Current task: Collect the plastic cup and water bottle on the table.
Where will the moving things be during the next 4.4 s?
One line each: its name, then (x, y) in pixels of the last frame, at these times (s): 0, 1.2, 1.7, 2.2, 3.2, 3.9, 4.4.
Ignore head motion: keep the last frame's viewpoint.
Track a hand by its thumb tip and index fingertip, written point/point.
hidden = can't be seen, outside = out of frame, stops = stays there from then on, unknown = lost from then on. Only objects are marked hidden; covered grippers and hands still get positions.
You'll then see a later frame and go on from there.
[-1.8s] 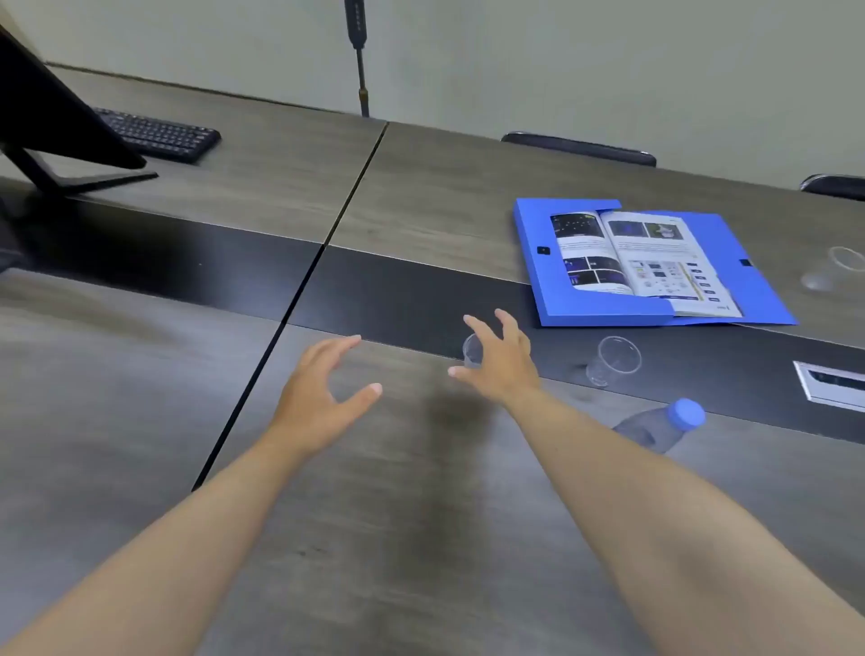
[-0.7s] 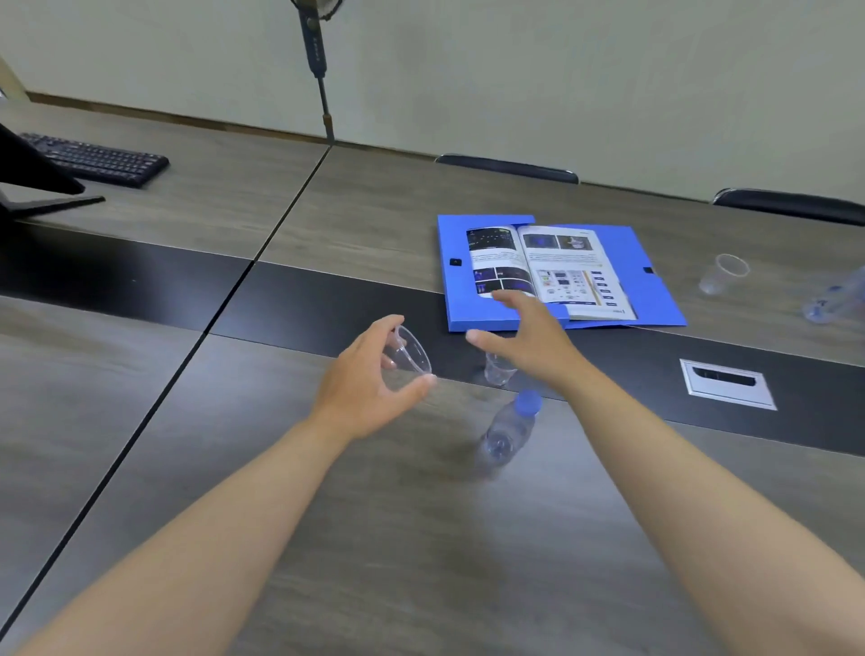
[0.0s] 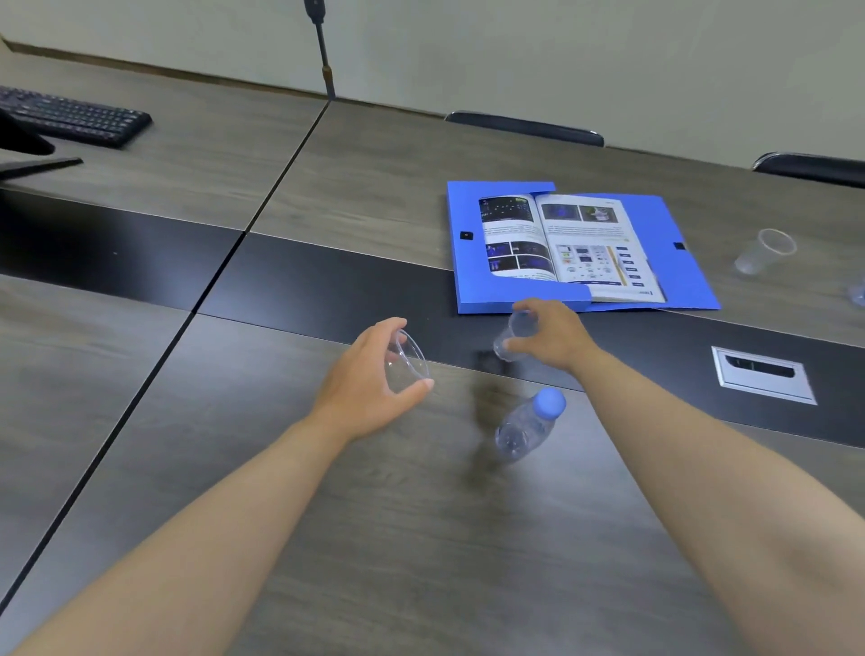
clear plastic cup: (401, 364) (423, 397) (444, 442) (543, 503) outside outside outside
clear plastic cup: (516, 335) (436, 402) (463, 450) hidden hidden hidden hidden
water bottle with blue cap: (527, 426) (527, 426) (550, 441) (626, 459) hidden outside outside
left hand: (427, 380)/(404, 322) (460, 440)/(431, 354) (484, 495)/(455, 409) (580, 608)/(604, 512) unknown
right hand: (504, 345)/(514, 308) (516, 413)/(555, 349) (557, 429)/(577, 405) (681, 470)/(699, 446) unknown

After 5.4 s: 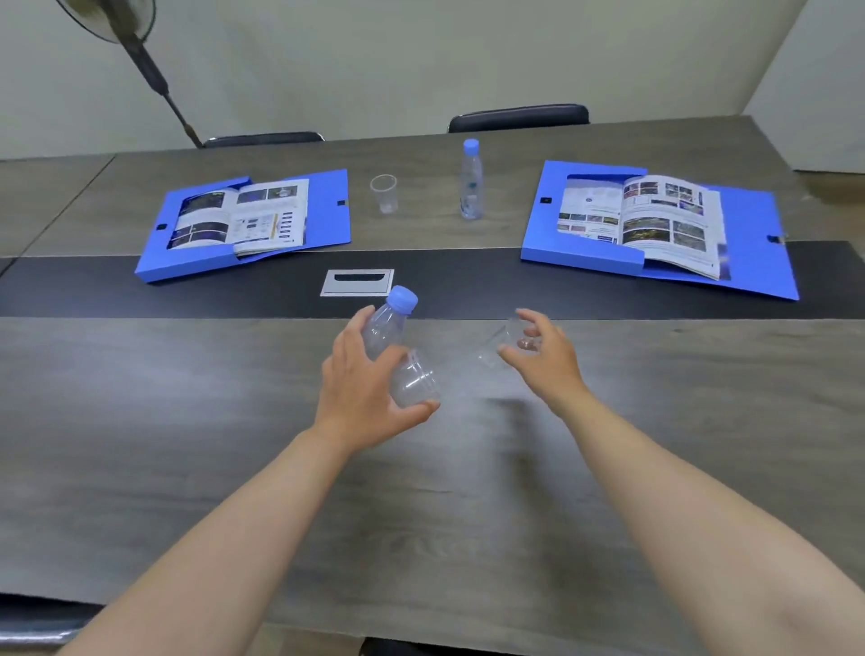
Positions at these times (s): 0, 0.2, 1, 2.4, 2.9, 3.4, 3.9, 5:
clear plastic cup: (412, 380) (421, 376) (552, 531) outside outside outside outside outside
clear plastic cup: (506, 344) (491, 338) (590, 558) hidden hidden hidden hidden hidden
water bottle with blue cap: (383, 331) (397, 320) (554, 437) outside outside outside outside outside
left hand: (434, 405)/(410, 363) (444, 408)/(420, 359) (579, 592)/(565, 495) outside outside outside outside outside
right hand: (500, 344)/(514, 312) (488, 345)/(503, 307) (560, 571)/(592, 492) outside outside outside outside outside

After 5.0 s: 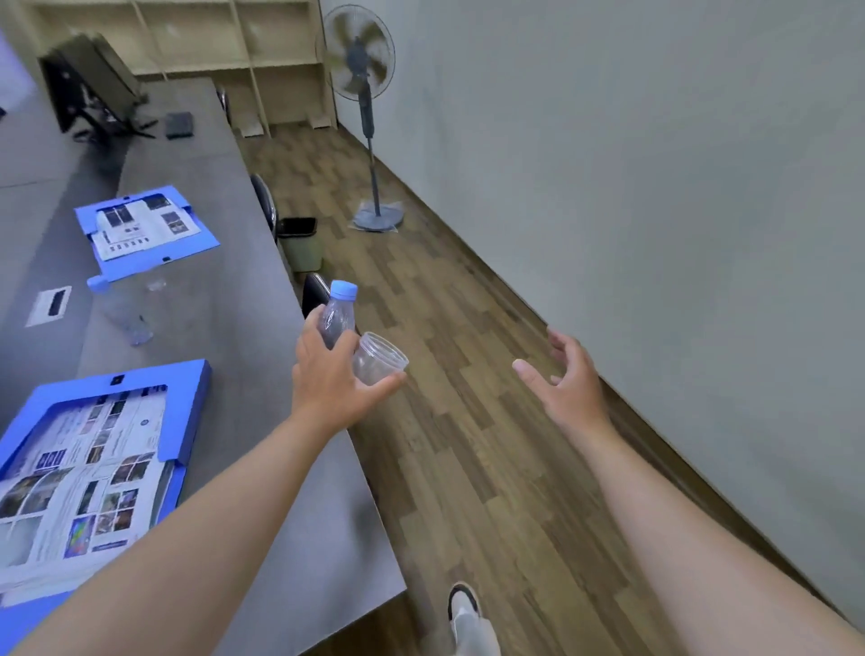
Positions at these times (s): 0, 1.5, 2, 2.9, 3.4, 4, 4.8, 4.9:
clear plastic cup: (377, 360) (252, 254) (180, 265) (162, 271) (157, 258) (167, 274) (159, 283) (158, 279)
clear plastic cup: (154, 277) (154, 277) (154, 277) (146, 276) (139, 234) (158, 263) hidden hidden
water bottle with blue cap: (337, 322) (213, 248) (139, 267) (130, 275) (120, 261) (130, 280) (129, 292) (126, 288)
water bottle with blue cap: (122, 311) (122, 311) (122, 311) (122, 311) (122, 311) (122, 311) (120, 300) (124, 279)
left hand: (399, 373)/(362, 360) (272, 246)/(244, 267) (195, 253)/(175, 279) (171, 258)/(158, 282) (171, 252)/(150, 264) (175, 265)/(160, 281) (170, 272)/(158, 292) (170, 270)/(156, 289)
right hand: (517, 359)/(547, 327) (279, 196)/(263, 183) (194, 212)/(178, 199) (150, 265)/(131, 272) (135, 217)/(112, 215) (162, 250)/(137, 252) (126, 298)/(101, 300) (130, 276)/(109, 283)

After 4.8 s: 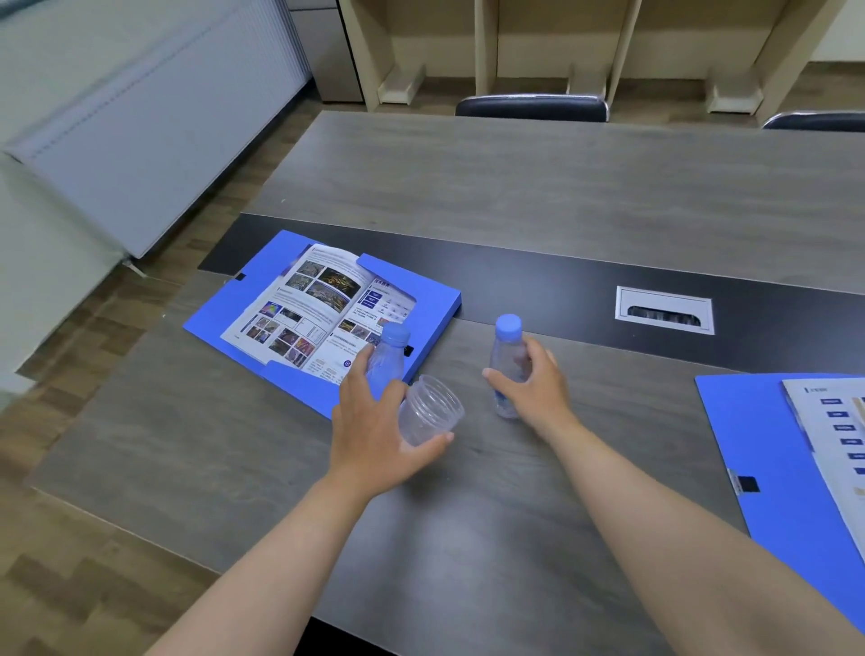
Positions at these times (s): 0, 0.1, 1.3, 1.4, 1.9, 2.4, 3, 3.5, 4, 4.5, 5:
clear plastic cup: (427, 413) (436, 413) (731, 549) outside hidden hidden hidden outside outside hidden hidden
water bottle with blue cap: (387, 364) (396, 362) (701, 450) (816, 535) hidden hidden hidden outside outside outside hidden
water bottle with blue cap: (508, 368) (514, 375) outside outside hidden hidden outside outside outside stops
left hand: (449, 435)/(407, 405) (454, 438)/(413, 403) (768, 638)/(718, 497) outside/(840, 595) unknown
right hand: (485, 372)/(506, 346) (488, 380)/(503, 354) outside outside unknown

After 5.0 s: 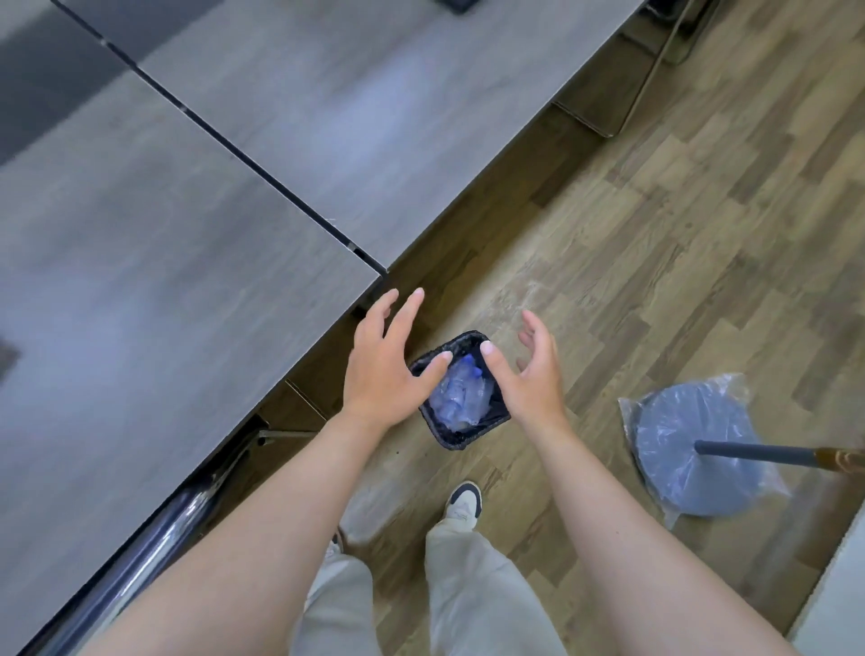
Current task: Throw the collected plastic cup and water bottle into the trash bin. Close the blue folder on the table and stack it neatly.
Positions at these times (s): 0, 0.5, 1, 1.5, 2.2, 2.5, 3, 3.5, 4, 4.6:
left hand: (446, 350)/(418, 289) (73, 371)/outside outside outside outside outside outside outside outside outside
right hand: (485, 341)/(520, 306) (207, 301)/(261, 221) outside outside outside outside outside outside outside outside

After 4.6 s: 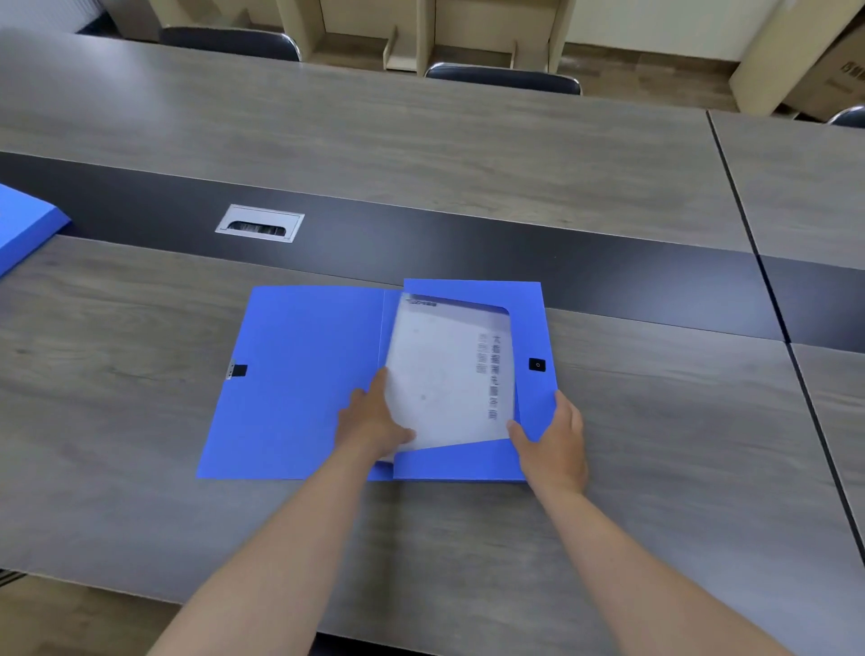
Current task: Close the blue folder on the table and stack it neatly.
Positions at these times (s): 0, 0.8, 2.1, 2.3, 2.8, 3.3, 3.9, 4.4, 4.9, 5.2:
blue box folder: (385, 381) (387, 385) (462, 391) (456, 392) (460, 392) (474, 361) (474, 361) hidden hidden hidden
white illustrated booklet: (447, 375) (466, 376) hidden hidden hidden hidden hidden hidden hidden hidden
left hand: (411, 430)/(379, 368) (266, 422)/(219, 401) (552, 447)/(548, 390) (541, 455)/(540, 391) (520, 467)/(509, 429) (257, 457)/(223, 415) outside outside outside outside
right hand: (514, 419)/(561, 391) (513, 422)/(560, 397) (578, 411)/(549, 416) (566, 401)/(541, 395) (552, 398)/(541, 390) (403, 410)/(414, 359) outside outside outside outside

